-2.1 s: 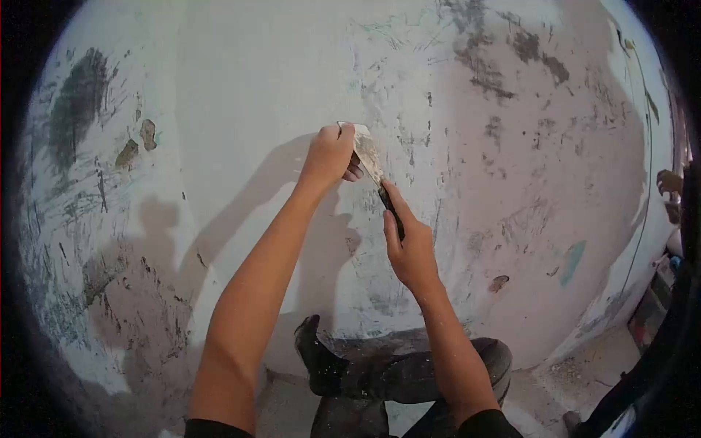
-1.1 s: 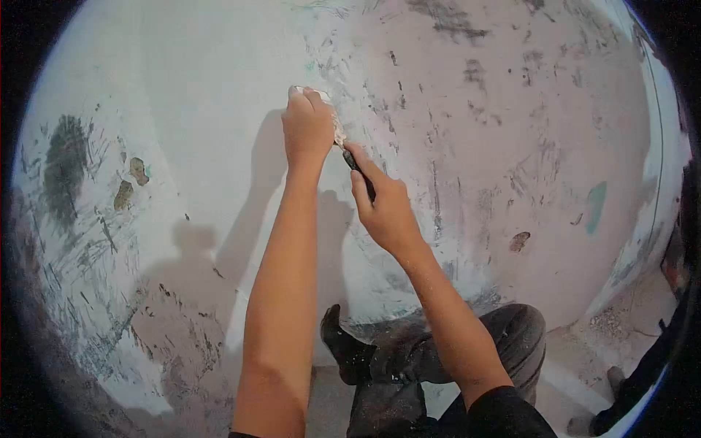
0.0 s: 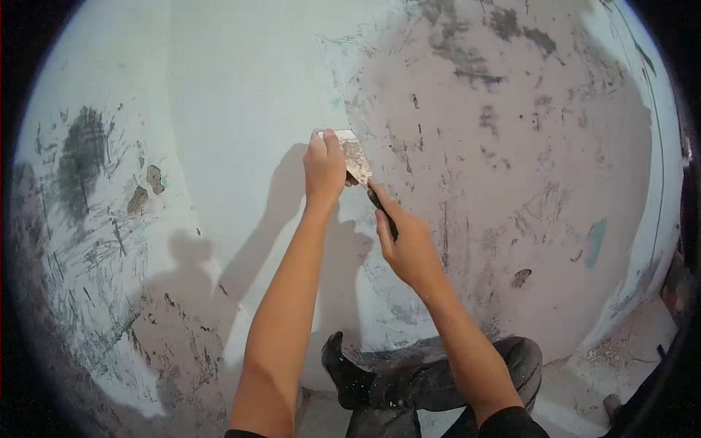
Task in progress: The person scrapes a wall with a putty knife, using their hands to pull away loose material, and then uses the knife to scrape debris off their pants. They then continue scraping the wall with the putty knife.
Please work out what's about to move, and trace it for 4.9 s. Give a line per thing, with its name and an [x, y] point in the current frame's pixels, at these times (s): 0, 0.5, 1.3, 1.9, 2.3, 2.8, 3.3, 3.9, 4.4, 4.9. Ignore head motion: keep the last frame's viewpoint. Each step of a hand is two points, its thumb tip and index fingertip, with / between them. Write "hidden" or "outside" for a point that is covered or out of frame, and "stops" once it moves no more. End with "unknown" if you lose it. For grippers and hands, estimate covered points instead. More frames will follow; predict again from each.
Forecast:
putty knife with black handle: [359, 168] [355, 145] [387, 118] [387, 119] [382, 122] [375, 120] [372, 113] [378, 109] [374, 106] [370, 99]
left hand: [328, 128]/[331, 138] [321, 110]/[332, 127] [368, 150]/[345, 114] [366, 133]/[351, 105] [361, 130]/[346, 105] [365, 133]/[354, 101] [366, 125]/[352, 98] [372, 124]/[355, 95] [368, 124]/[352, 98] [365, 118]/[348, 94]
right hand: [378, 216]/[377, 181] [381, 185]/[373, 154] [417, 159]/[396, 124] [414, 165]/[389, 129] [394, 151]/[398, 115] [377, 167]/[381, 129] [375, 155]/[372, 121] [380, 152]/[378, 121] [371, 150]/[365, 117] [368, 142]/[363, 111]

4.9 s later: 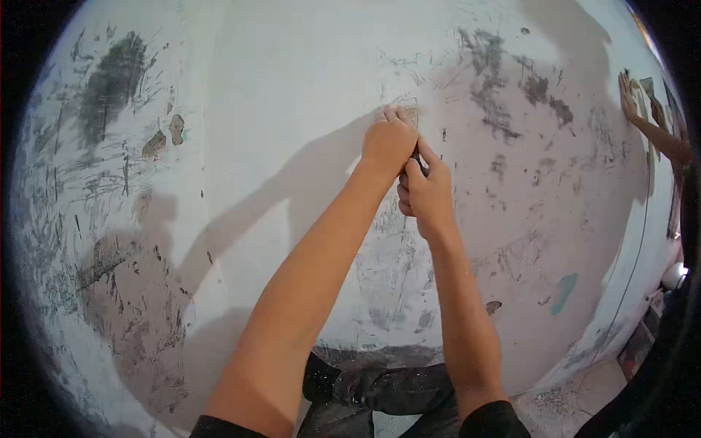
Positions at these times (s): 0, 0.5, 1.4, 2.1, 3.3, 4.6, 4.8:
putty knife with black handle: [414, 123] [414, 118] [412, 101] [429, 385] [425, 398] [533, 360] [509, 369]
left hand: [400, 136]/[393, 111] [399, 125]/[394, 101] [394, 107]/[395, 80] [328, 352]/[334, 346] [316, 353]/[320, 353] [314, 348]/[317, 352] [335, 341]/[337, 341]
right hand: [408, 159]/[408, 132] [402, 156]/[401, 126] [400, 131]/[409, 105] [453, 402]/[455, 377] [457, 404]/[458, 386] [513, 378]/[530, 366] [500, 389]/[514, 378]

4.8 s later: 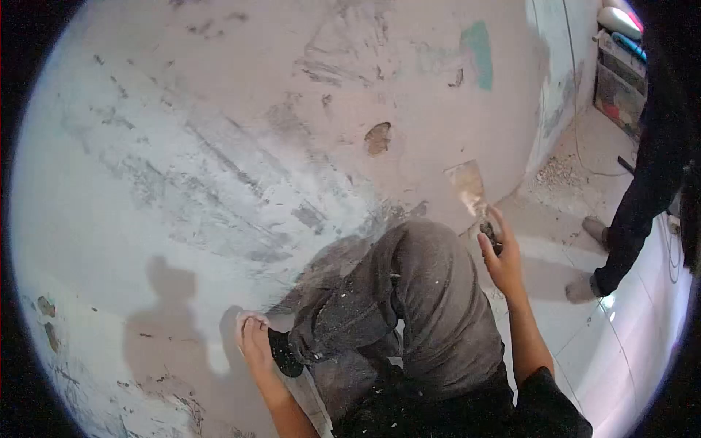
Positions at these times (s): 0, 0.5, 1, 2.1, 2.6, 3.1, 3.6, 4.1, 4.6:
putty knife with black handle: [474, 200] [425, 226] [425, 222] [452, 242] [510, 272] [469, 171] [450, 265] hidden hidden
left hand: [250, 319]/[252, 316] [289, 297]/[293, 294] [289, 294]/[293, 292] [293, 294]/[297, 295] [292, 295]/[297, 294] [291, 296]/[296, 294] [295, 294]/[299, 294] stops
right hand: [480, 237]/[492, 209] [439, 261]/[442, 248] [437, 244]/[444, 238] [459, 264]/[471, 244] [506, 287]/[512, 273] [462, 199]/[469, 180] [456, 292]/[461, 271] [445, 302]/[451, 287] [461, 282]/[459, 273]

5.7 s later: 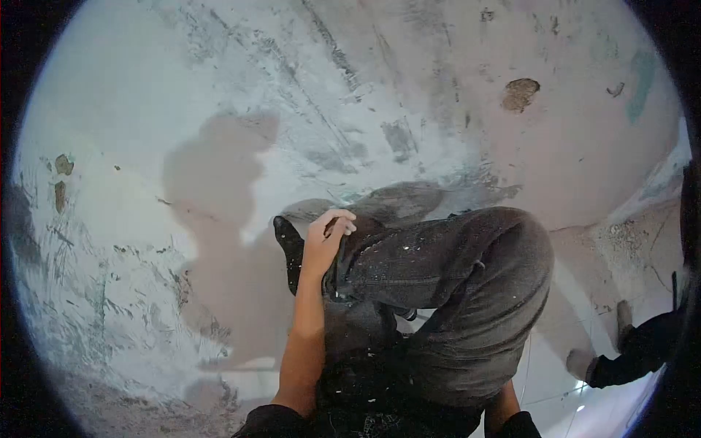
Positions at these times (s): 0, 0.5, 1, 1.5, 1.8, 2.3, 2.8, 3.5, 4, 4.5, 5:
putty knife with black handle: hidden hidden [631, 280] [502, 321] [535, 322] [489, 292] [491, 291] [377, 265] [251, 182] [296, 176] [301, 206]
left hand: [343, 218]/[352, 218] [318, 214]/[326, 211] [289, 220]/[298, 217] [267, 273]/[267, 257] [291, 270]/[287, 256] [280, 240]/[278, 228] [287, 240]/[290, 240] [275, 295]/[265, 304] [255, 285]/[251, 289] [267, 210]/[291, 185] [282, 209]/[307, 206]
right hand: [501, 334]/[509, 317] [516, 340]/[531, 325] [583, 311]/[620, 290] [457, 297]/[476, 264] [467, 292]/[481, 260] [425, 330]/[447, 281] [435, 319]/[430, 290] [385, 310]/[398, 258] [245, 264]/[292, 156] [319, 194]/[306, 159] [321, 232]/[304, 198]

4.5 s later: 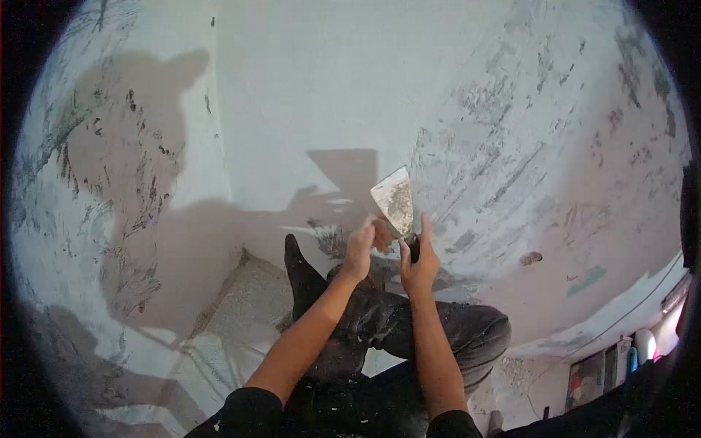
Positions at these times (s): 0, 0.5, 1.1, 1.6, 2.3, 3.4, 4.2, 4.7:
putty knife with black handle: [401, 216] [389, 238] [391, 238] [393, 239] [394, 240] [393, 239] [395, 234] [393, 232]
left hand: [369, 224]/[385, 216] [368, 229]/[379, 238] [386, 227]/[390, 226] [387, 224]/[387, 238] [387, 224]/[389, 232] [389, 224]/[390, 231] [391, 219]/[393, 232] [393, 215]/[387, 221]
right hand: [405, 239]/[426, 215] [395, 267]/[412, 239] [395, 267]/[405, 272] [397, 264]/[406, 272] [396, 266]/[406, 274] [397, 265]/[404, 273] [397, 261]/[407, 267] [394, 256]/[400, 263]

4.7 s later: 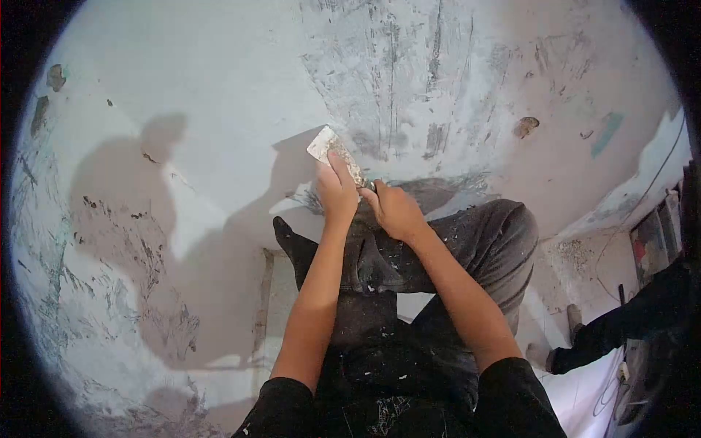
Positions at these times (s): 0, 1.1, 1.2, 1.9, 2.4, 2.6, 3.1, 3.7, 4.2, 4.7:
putty knife with black handle: [349, 168] [338, 158] [337, 159] [326, 145] [327, 134] [316, 109] [313, 158] [387, 162] [382, 167] [383, 166]
left hand: [333, 152]/[338, 161] [323, 145]/[322, 136] [327, 147]/[326, 142] [317, 127]/[318, 130] [314, 117]/[315, 117] [304, 83]/[303, 89] [215, 102]/[224, 100] [376, 181]/[358, 145] [368, 164]/[356, 131] [368, 174]/[360, 141]
right hand: [363, 191]/[380, 194] [347, 185]/[361, 186] [346, 185]/[358, 186] [333, 175]/[344, 180] [335, 166]/[347, 169] [323, 139]/[335, 146] [341, 192]/[349, 179] [392, 196]/[397, 193] [388, 195]/[392, 206] [389, 193]/[388, 199]

